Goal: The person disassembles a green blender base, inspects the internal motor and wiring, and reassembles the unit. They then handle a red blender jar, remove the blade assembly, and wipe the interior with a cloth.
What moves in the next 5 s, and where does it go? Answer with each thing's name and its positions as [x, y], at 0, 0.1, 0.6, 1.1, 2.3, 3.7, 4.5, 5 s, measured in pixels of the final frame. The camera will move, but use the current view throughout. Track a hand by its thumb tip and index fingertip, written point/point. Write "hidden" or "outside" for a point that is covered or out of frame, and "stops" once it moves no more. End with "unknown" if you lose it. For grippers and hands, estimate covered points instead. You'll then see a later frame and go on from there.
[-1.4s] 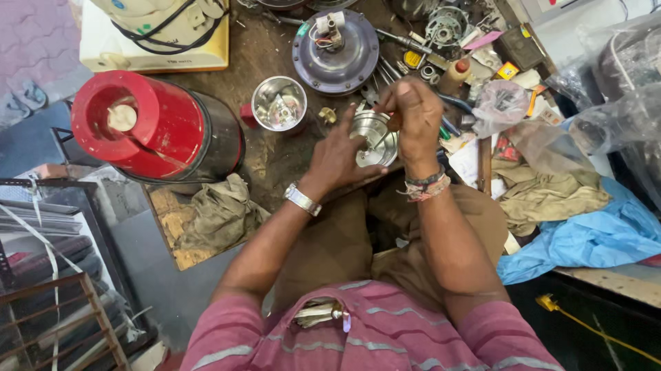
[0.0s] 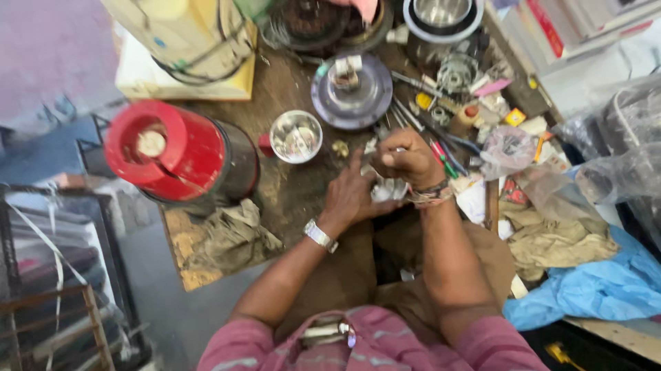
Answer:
left hand: [394, 207]/[377, 175] [393, 203]/[375, 173] [394, 205]/[381, 162] [396, 187]/[398, 150] [389, 181]/[385, 157] [391, 181]/[380, 170] [400, 189]/[379, 173] [396, 187]/[385, 159]
right hand: [386, 159]/[398, 171] [402, 154]/[403, 168] [401, 129]/[396, 147] [416, 133]/[403, 130] [374, 158]/[373, 165] [404, 137]/[391, 139] [381, 152]/[377, 159] [386, 153]/[383, 162]

